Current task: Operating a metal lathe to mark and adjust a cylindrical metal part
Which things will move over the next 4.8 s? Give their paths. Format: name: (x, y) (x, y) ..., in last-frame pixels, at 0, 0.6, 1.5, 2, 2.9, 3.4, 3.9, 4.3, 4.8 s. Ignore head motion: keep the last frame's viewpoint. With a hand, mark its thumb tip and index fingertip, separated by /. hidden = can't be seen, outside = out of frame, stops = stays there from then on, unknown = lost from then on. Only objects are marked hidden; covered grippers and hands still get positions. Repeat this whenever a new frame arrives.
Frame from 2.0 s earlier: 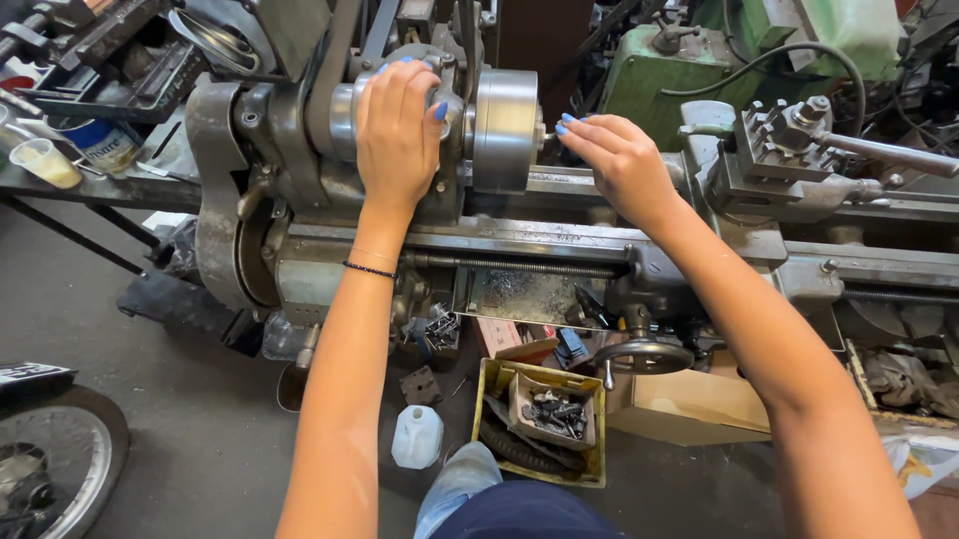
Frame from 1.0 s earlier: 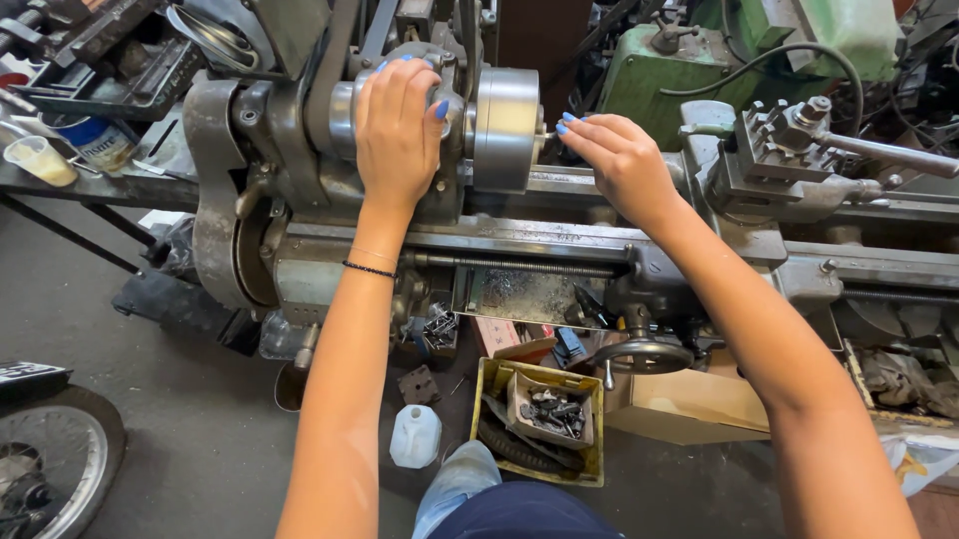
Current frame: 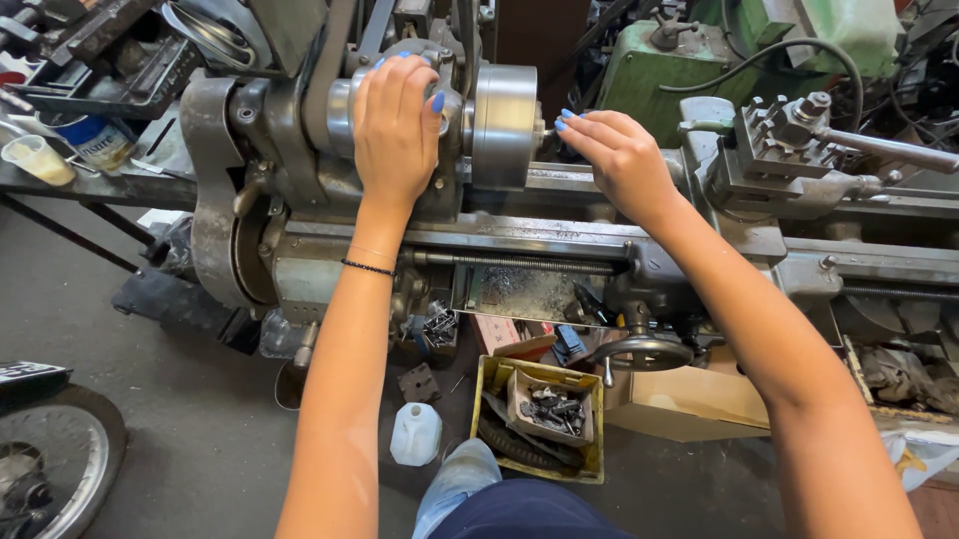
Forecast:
small dark piece of emery cloth: (557, 136) (558, 136) (557, 136) (583, 101) (563, 130) stops
right hand: (586, 135)/(560, 129) (585, 136)/(561, 130) (585, 135)/(560, 130) (600, 114)/(596, 86) (586, 130)/(565, 126) stops

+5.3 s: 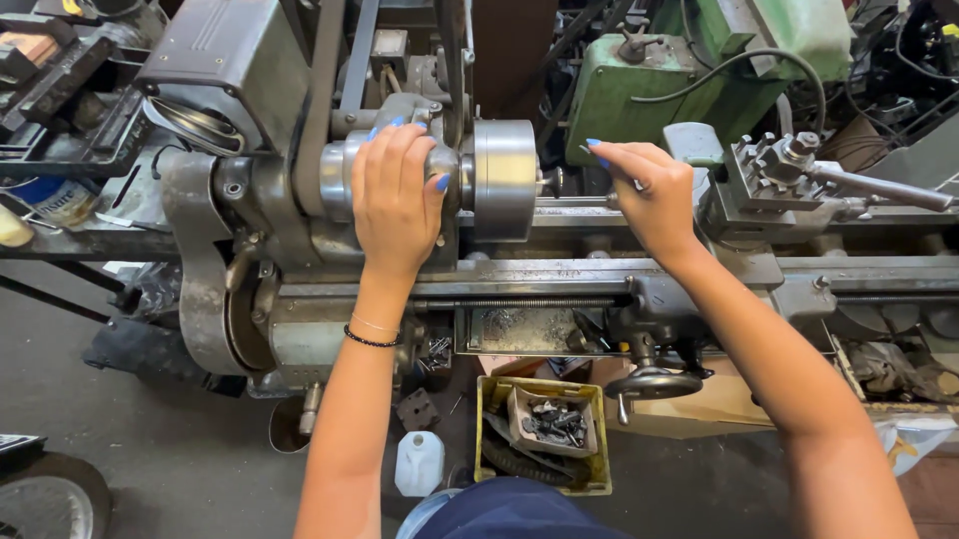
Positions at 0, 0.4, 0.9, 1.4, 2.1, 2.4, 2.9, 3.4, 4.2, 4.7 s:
small dark piece of emery cloth: (611, 168) (561, 179) stops
right hand: (614, 162)/(589, 153) (588, 174)/(563, 175) (573, 190)/(560, 182) (565, 195)/(557, 185) stops

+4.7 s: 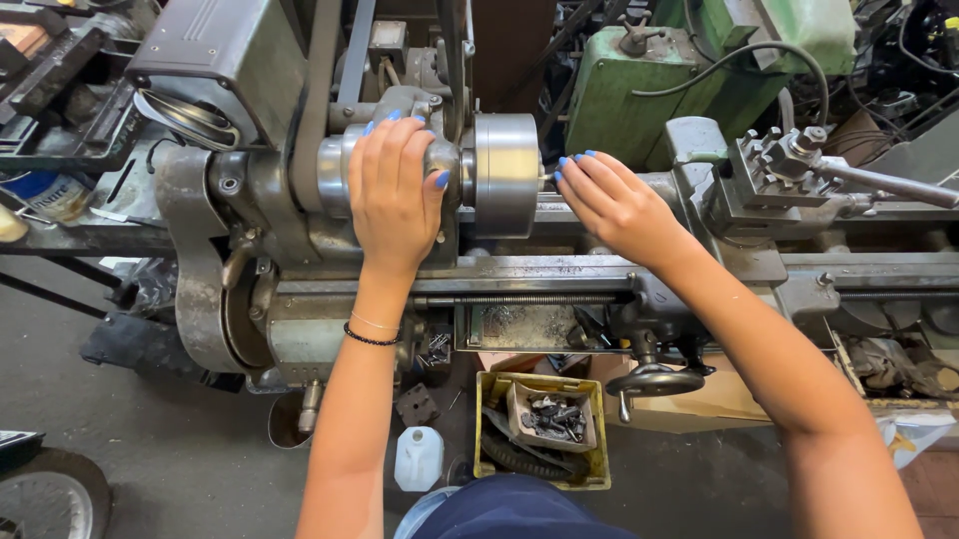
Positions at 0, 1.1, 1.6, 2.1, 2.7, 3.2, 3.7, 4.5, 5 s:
small dark piece of emery cloth: (557, 177) (560, 166) (558, 174) (557, 178) (557, 177) (556, 177) (556, 177) (611, 194) (532, 348)
left hand: (447, 179)/(432, 134) (446, 177)/(430, 134) (449, 177)/(432, 133) (451, 174)/(431, 134) (448, 175)/(430, 133) (445, 177)/(431, 133) (446, 176)/(431, 134) (440, 177)/(433, 138) (465, 209)/(466, 188)
right hand: (567, 190)/(561, 181) (580, 150)/(560, 160) (590, 153)/(563, 168) (605, 164)/(565, 167) (607, 166)/(566, 170) (606, 166)/(565, 172) (604, 166)/(564, 171) (614, 189)/(594, 176) (558, 350)/(548, 335)

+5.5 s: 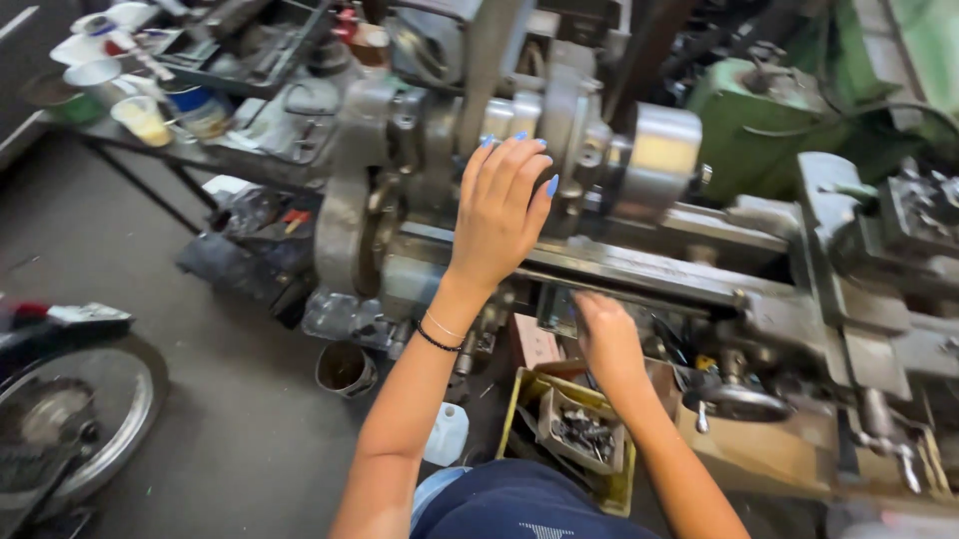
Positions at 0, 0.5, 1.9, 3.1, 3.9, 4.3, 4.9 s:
small dark piece of emery cloth: (574, 296) hidden hidden (611, 317) stops
left hand: (552, 182)/(550, 158) (433, 93)/(412, 68) (506, 110)/(491, 73) (678, 58)/(672, 46) stops
right hand: (586, 329)/(574, 296) (370, 37)/(424, 49) (507, 49)/(544, 82) (743, 173)/(726, 159) (745, 202)/(713, 181) (735, 187)/(717, 163) (745, 174)/(711, 159)

